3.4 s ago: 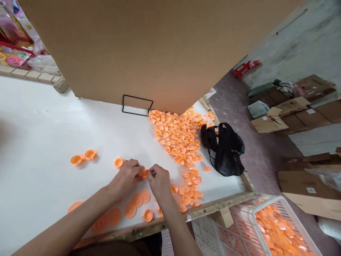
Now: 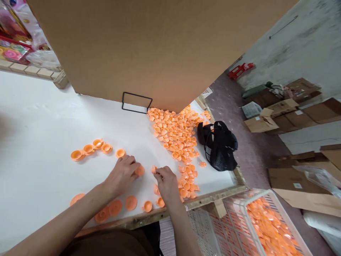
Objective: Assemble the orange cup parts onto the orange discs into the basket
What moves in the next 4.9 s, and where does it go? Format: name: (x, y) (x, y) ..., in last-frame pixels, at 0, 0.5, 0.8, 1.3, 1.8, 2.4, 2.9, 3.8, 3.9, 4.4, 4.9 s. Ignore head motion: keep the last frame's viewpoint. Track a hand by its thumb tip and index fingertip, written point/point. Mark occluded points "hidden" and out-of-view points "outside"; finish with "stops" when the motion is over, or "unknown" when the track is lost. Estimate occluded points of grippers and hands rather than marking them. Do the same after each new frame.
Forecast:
orange toy cup: (154, 170) (149, 171) (141, 169) (139, 167) (107, 147) (99, 144) stops
orange toy cup: hidden hidden hidden hidden hidden (133, 173) (133, 171) (144, 173) (149, 178) (130, 147) (130, 147)
orange toy cup: hidden hidden hidden hidden hidden hidden hidden hidden hidden (130, 174) (122, 178)
orange plastic disc: hidden hidden hidden hidden (119, 189) (128, 173) (130, 169) (117, 175) (117, 174) (118, 180) (118, 178)
left hand: (138, 172)/(139, 172) (137, 172)/(138, 169) (138, 170)/(139, 168) (136, 166)/(136, 170) (109, 156)/(113, 153) (131, 173)/(132, 172) (129, 170)/(129, 175) (114, 173)/(118, 175) (115, 175)/(120, 174) (115, 181)/(119, 177) (117, 180)/(120, 180)
right hand: (157, 174)/(153, 174) (152, 170)/(148, 167) (145, 168)/(144, 170) (143, 168)/(141, 171) (178, 155)/(177, 153) (137, 171)/(136, 174) (134, 171)/(132, 175) (146, 172)/(145, 172) (148, 178)/(148, 176) (133, 171)/(132, 171) (125, 179)/(125, 183)

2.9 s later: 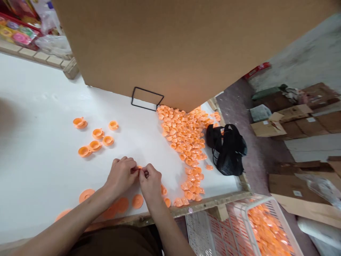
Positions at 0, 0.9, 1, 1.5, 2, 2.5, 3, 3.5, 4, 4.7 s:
orange toy cup: (140, 169) (151, 172) (156, 178) (138, 146) stops
orange toy cup: hidden hidden hidden (137, 176) (127, 177) (128, 178) (89, 148) stops
orange toy cup: hidden hidden hidden hidden hidden hidden (162, 169) (123, 179) (122, 173) (82, 158)
orange plastic disc: (138, 169) (126, 174) (125, 172) (126, 178) (127, 176) (127, 176) hidden hidden hidden hidden
orange plastic disc: hidden hidden hidden hidden hidden hidden (111, 192) (125, 175) (127, 172) hidden
left hand: (137, 168)/(136, 173) (122, 171)/(126, 173) (123, 173)/(128, 172) (122, 179)/(126, 175) (126, 178)/(127, 179) (125, 178)/(124, 184) (103, 183)/(110, 176) (127, 177)/(129, 174) (125, 173)/(124, 179) (97, 185)/(99, 188)
right hand: (142, 170)/(140, 175) (154, 173)/(153, 172) (156, 179)/(156, 176) (142, 171)/(140, 170) (133, 178)/(133, 182) (131, 178)/(128, 181) (165, 159)/(164, 158) (132, 173)/(132, 176) (129, 173)/(128, 178) (155, 165)/(156, 159)

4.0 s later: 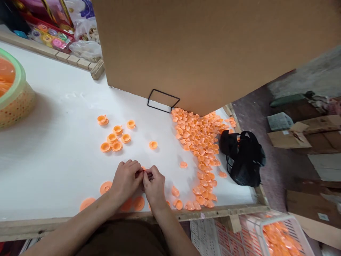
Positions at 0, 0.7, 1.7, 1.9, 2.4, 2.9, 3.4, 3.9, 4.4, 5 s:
orange toy cup: (143, 171) (110, 153) stops
orange toy cup: hidden (169, 165) (141, 170) (143, 168) (120, 148) stops
orange toy cup: hidden hidden hidden hidden (172, 193) (153, 175) (137, 173) (135, 170) (134, 169) (88, 159)
orange plastic disc: hidden (119, 182) (138, 169) (142, 168) hidden hidden hidden hidden hidden hidden
orange plastic disc: hidden (103, 209) (103, 209) (103, 209) (103, 209) (135, 173) (133, 172) (133, 170) (133, 169) hidden
orange plastic disc: hidden hidden hidden hidden (104, 209) (104, 209) (104, 209) (104, 209) (104, 209) (119, 190)
left hand: (140, 171)/(139, 177) (114, 180)/(116, 182) (139, 172)/(140, 173) (139, 170)/(137, 175) (99, 186)/(105, 178) (130, 172)/(132, 180) (133, 172)/(135, 171) (135, 172)/(137, 172) (133, 168)/(131, 173) (115, 189)/(117, 189)
right hand: (143, 172)/(142, 177) (169, 166)/(169, 160) (145, 172)/(145, 176) (144, 172)/(144, 177) (170, 191)/(171, 186) (155, 173)/(152, 171) (143, 172)/(142, 174) (141, 171)/(140, 175) (141, 171)/(138, 173) (165, 196)/(161, 198)

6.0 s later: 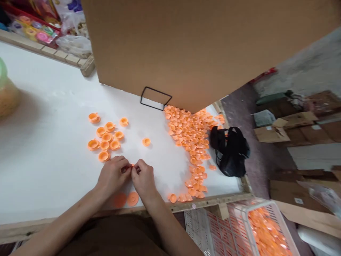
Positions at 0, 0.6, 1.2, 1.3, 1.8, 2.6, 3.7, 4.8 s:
orange toy cup: (132, 166) (107, 158) stops
orange toy cup: (173, 198) (164, 185) (132, 172) (131, 170) (125, 167) (105, 155) stops
orange toy cup: hidden hidden hidden hidden hidden (155, 170) (140, 175) (116, 158)
orange plastic disc: (120, 200) (128, 190) (130, 171) (130, 170) (123, 168) hidden hidden hidden
orange plastic disc: (133, 199) (133, 199) (133, 199) (133, 199) (133, 199) (138, 175) (138, 174) hidden
left hand: (131, 167)/(128, 173) (126, 188)/(129, 189) (130, 174)/(134, 171) (130, 172)/(132, 172) (121, 164)/(119, 169) (137, 178)/(138, 173) (139, 177)/(138, 175) (148, 196)/(153, 194)
right hand: (134, 167)/(132, 170) (165, 181)/(162, 182) (137, 171)/(135, 175) (137, 172)/(136, 175) (154, 176)/(150, 175) (153, 169)/(154, 167) (142, 173)/(143, 178) (183, 188)/(178, 186)

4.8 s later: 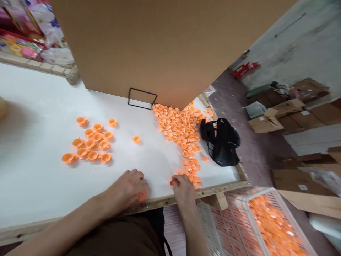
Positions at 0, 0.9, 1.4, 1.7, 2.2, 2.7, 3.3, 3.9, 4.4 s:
orange toy cup: (174, 183) (134, 173) (135, 170) (134, 168) hidden hidden hidden hidden hidden
orange plastic disc: (142, 194) (131, 175) (134, 171) (133, 169) hidden hidden hidden hidden hidden
left hand: (140, 190)/(145, 188) (132, 176)/(135, 176) (132, 172)/(130, 179) (115, 170)/(120, 159) (101, 148)/(101, 132) (87, 131)/(90, 121) outside outside unknown
right hand: (176, 180)/(172, 179) (137, 173)/(137, 177) (135, 172)/(135, 179) (138, 164)/(137, 168) (110, 136)/(109, 131) (97, 125)/(100, 122) outside (101, 109)/(110, 107) (66, 110)/(69, 108)

